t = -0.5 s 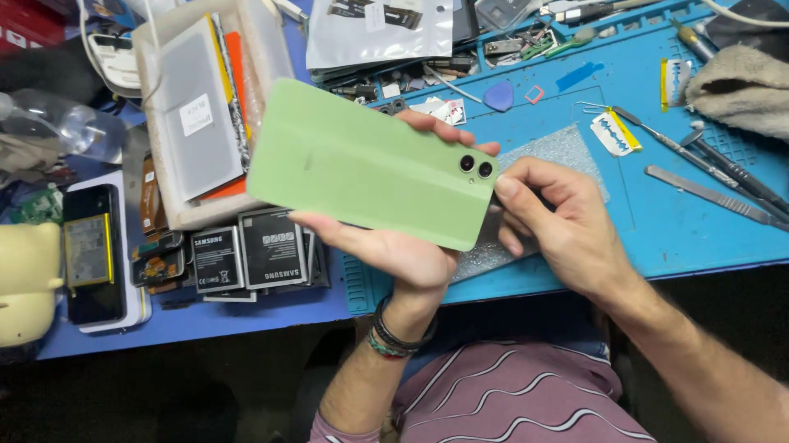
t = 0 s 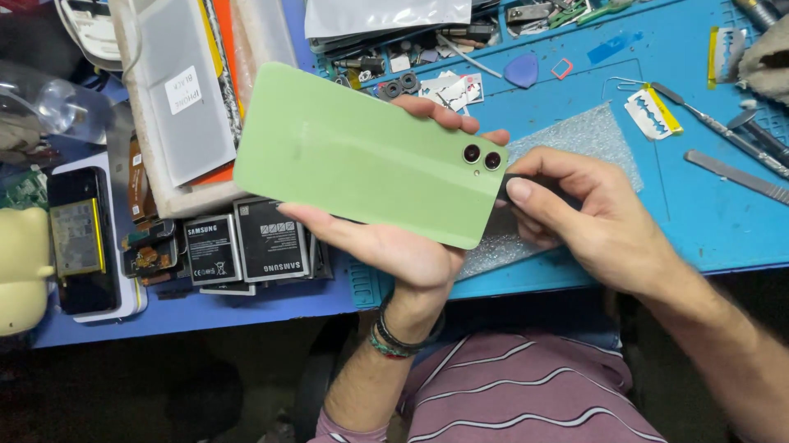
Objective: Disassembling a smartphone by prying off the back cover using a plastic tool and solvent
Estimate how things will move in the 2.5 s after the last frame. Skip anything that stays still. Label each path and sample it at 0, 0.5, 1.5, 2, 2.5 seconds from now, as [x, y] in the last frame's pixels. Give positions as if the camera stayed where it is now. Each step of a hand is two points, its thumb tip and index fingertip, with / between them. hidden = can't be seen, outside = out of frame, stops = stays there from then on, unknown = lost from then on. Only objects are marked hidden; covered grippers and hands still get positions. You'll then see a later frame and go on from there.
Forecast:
green Samsung smartphone: [370, 158] [368, 168] [325, 206] hidden hidden
black plastic pry tool: [507, 188] [496, 196] [476, 212] [478, 218] [479, 221]
left hand: [287, 208]/[419, 110] [297, 243]/[426, 122] [275, 279]/[352, 143] unknown
right hand: [514, 187]/[503, 199] [509, 189]/[508, 222] [485, 212]/[481, 213] [483, 211]/[487, 228] [484, 217]/[486, 229]

